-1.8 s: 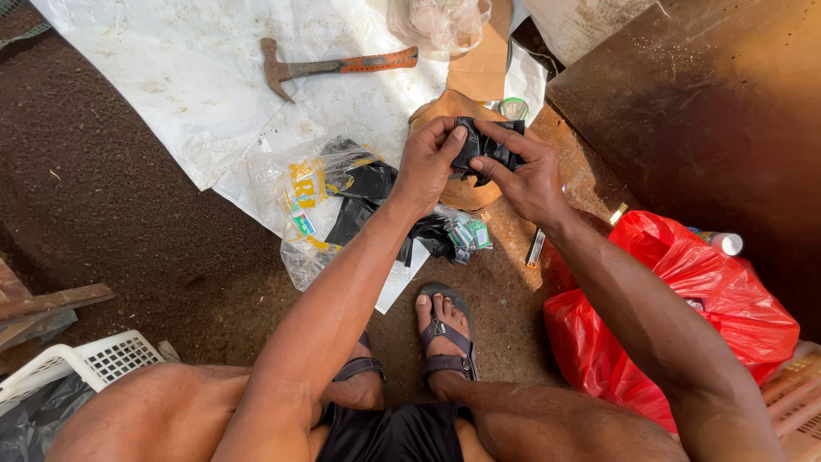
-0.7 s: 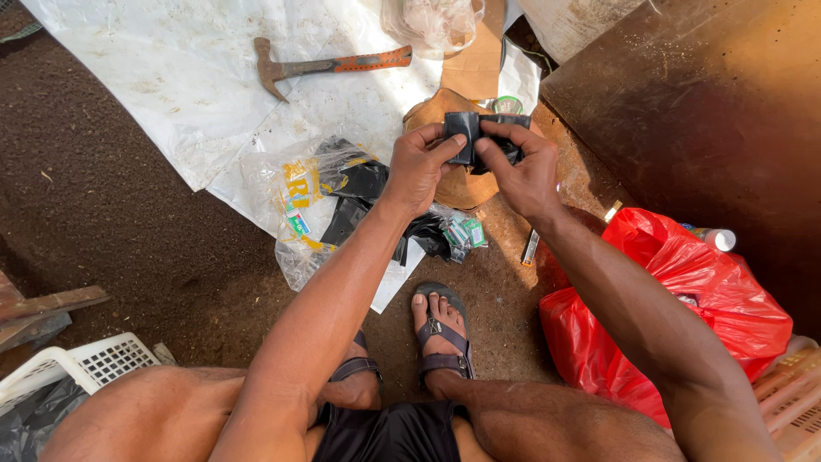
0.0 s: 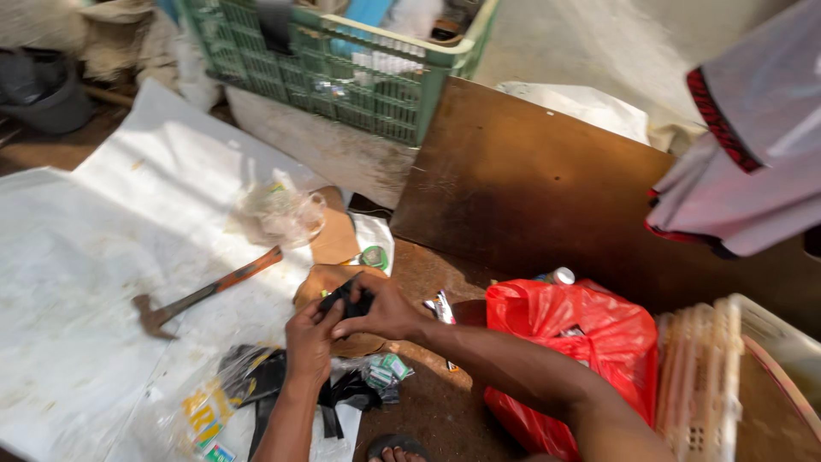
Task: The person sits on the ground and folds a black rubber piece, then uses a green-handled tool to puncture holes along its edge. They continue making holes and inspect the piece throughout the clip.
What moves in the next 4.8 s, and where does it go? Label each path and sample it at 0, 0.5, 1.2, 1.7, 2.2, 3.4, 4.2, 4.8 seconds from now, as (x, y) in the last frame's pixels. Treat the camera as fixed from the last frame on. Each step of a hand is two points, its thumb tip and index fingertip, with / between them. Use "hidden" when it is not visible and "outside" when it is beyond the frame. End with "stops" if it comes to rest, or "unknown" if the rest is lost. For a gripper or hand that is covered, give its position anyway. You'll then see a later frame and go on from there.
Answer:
folded black plastic stack: (348, 300) (329, 306) (334, 301) (332, 308) (329, 311) (334, 303) (333, 300) (331, 310)
left hand: (336, 304)/(338, 299) (314, 300)/(322, 296) (312, 301)/(315, 292) (320, 307)/(317, 299) (313, 305)/(313, 293) (318, 307)/(315, 298) (313, 297)/(324, 295) (312, 301)/(321, 294)
right hand: (340, 328)/(361, 304) (332, 301)/(349, 303) (336, 298)/(333, 297) (335, 304)/(344, 307) (332, 324)/(321, 290) (337, 304)/(341, 306) (335, 302)/(328, 274) (335, 321)/(336, 314)

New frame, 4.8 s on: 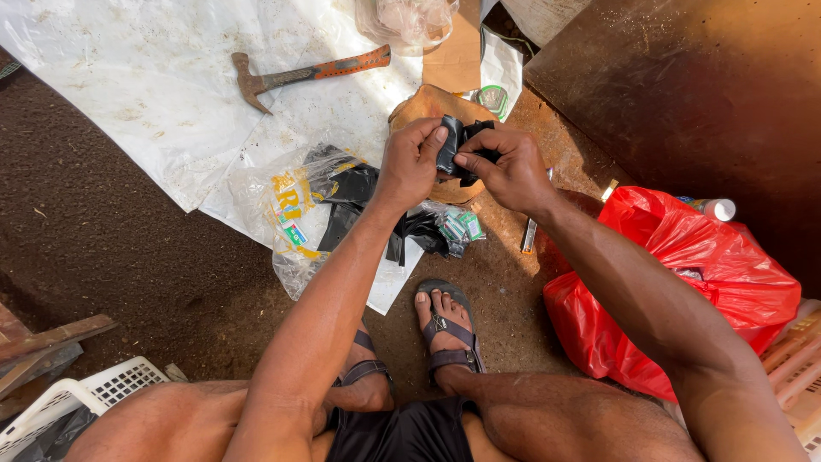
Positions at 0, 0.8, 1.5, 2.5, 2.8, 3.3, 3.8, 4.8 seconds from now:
folded black plastic stack: (459, 148) (467, 147) (476, 154) (467, 138) (465, 142) (467, 148) stops
left hand: (444, 128)/(454, 125) (452, 139)/(458, 138) (464, 147)/(470, 142) (461, 143)/(463, 128) (459, 144)/(468, 132) (456, 145)/(468, 130) (456, 142)/(459, 140) (453, 133)/(460, 129)
right hand: (458, 162)/(461, 155) (461, 159)/(471, 153) (454, 185)/(459, 121) (467, 151)/(471, 147) (477, 157)/(480, 152) (479, 163)/(482, 158) (465, 162)/(473, 158) (466, 160)/(466, 147)

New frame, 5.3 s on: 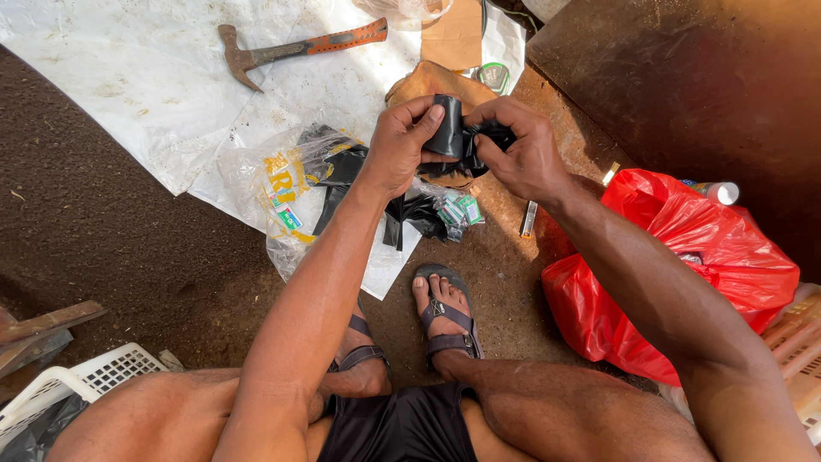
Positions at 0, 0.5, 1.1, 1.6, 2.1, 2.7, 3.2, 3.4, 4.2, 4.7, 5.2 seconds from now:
folded black plastic stack: (459, 133) (467, 135) (467, 129) (469, 118) (469, 112) (447, 137) (442, 149) (434, 139) (441, 147) stops
left hand: (441, 112)/(456, 104) (452, 124)/(451, 107) (450, 112)/(445, 96) (453, 101)/(451, 114) (457, 94)/(447, 111) (429, 110)/(422, 123) (434, 144)/(428, 136) (436, 140)/(430, 137) (436, 139)/(436, 141) (432, 138)/(434, 139) (435, 139)/(430, 136)
right hand: (482, 139)/(481, 134) (466, 136)/(474, 130) (461, 141)/(474, 102) (466, 119)/(467, 103) (459, 131)/(470, 90) (465, 137)/(467, 133) (449, 153)/(462, 135) (430, 162)/(450, 153) (447, 139)/(453, 151) (449, 137)/(443, 142) (446, 147)/(452, 150)

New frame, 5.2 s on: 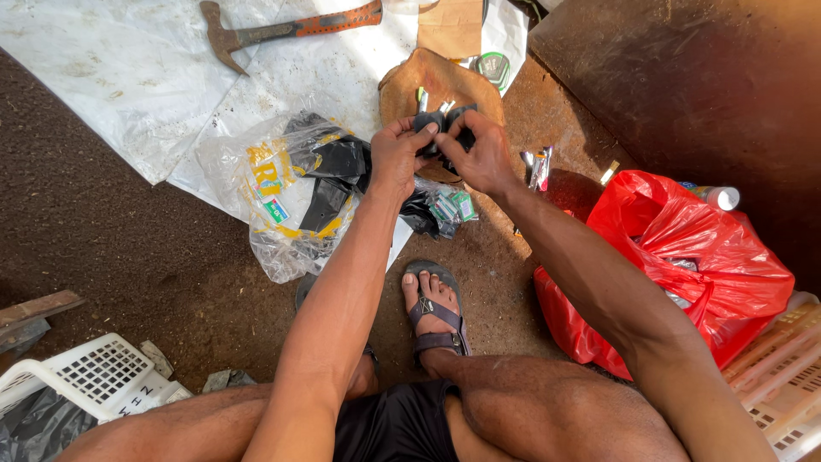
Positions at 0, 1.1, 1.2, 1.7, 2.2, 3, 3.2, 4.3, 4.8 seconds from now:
right hand: (443, 136)/(449, 139) (443, 128)/(440, 132) (442, 126)/(441, 132) (441, 135)/(446, 119) (452, 120)/(444, 135) (453, 127)/(446, 127) (433, 143)/(447, 144) (446, 128)/(449, 131) (456, 132)/(457, 108)

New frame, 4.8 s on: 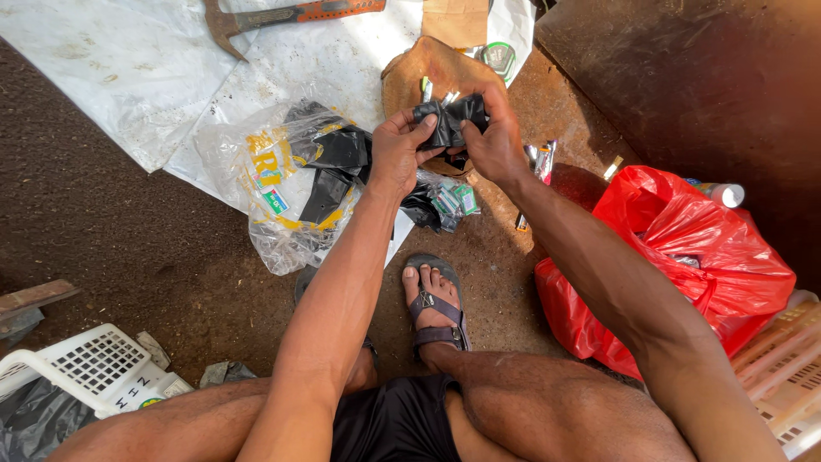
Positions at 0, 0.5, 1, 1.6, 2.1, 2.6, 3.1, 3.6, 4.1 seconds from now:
folded black plastic stack: (450, 123) (445, 123) (445, 126) (451, 123) (452, 125) (453, 128) (453, 151) (465, 148) (449, 134)
left hand: (431, 118)/(431, 116) (432, 120)/(434, 119) (435, 122)/(439, 116) (428, 123)/(434, 123) (434, 122)/(434, 123) (440, 133)/(442, 121) (440, 151)/(431, 109) (446, 171)/(454, 127) (426, 131)/(439, 138)
right hand: (460, 124)/(461, 99) (450, 122)/(449, 125) (446, 123)/(454, 131) (464, 121)/(469, 109) (450, 131)/(452, 132) (449, 125)/(449, 129) (482, 123)/(501, 84) (476, 121)/(486, 116) (511, 96)/(486, 108)

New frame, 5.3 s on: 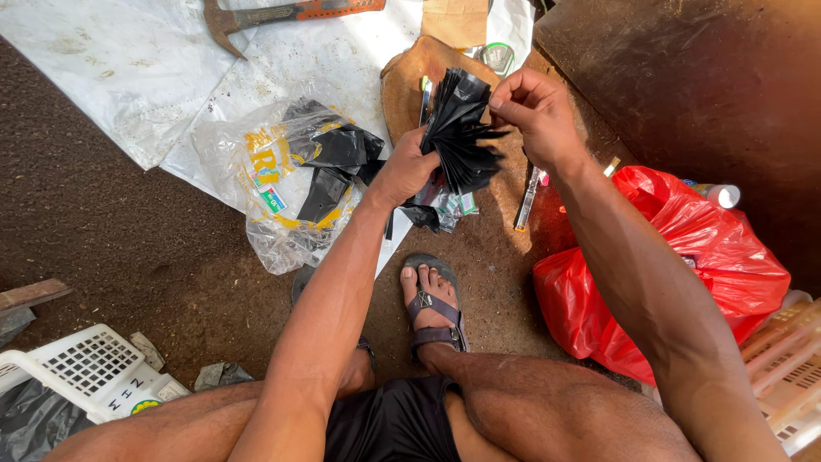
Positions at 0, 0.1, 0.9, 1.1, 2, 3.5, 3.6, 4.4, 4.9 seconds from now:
folded black plastic stack: (459, 131) (461, 130) (431, 187) (440, 179) (433, 99) outside outside (382, 49) (402, 72)
green and silver stapler: (425, 98) (425, 98) (425, 98) (425, 98) (425, 98) (425, 98) (425, 98) (497, 92) (490, 109)
left hand: (454, 147)/(463, 134) (453, 145)/(461, 131) (437, 129)/(454, 175) (442, 138)/(440, 164) (404, 114)/(413, 82) outside outside (395, 81)/(371, 30) (397, 77)/(385, 50)
right hand: (492, 98)/(497, 99) (490, 97)/(495, 105) (450, 175)/(443, 154) (454, 166)/(444, 155) (450, 122)/(439, 111) (473, 134)/(484, 122) (436, 133)/(472, 146) (471, 123)/(497, 111) (493, 135)/(476, 111)

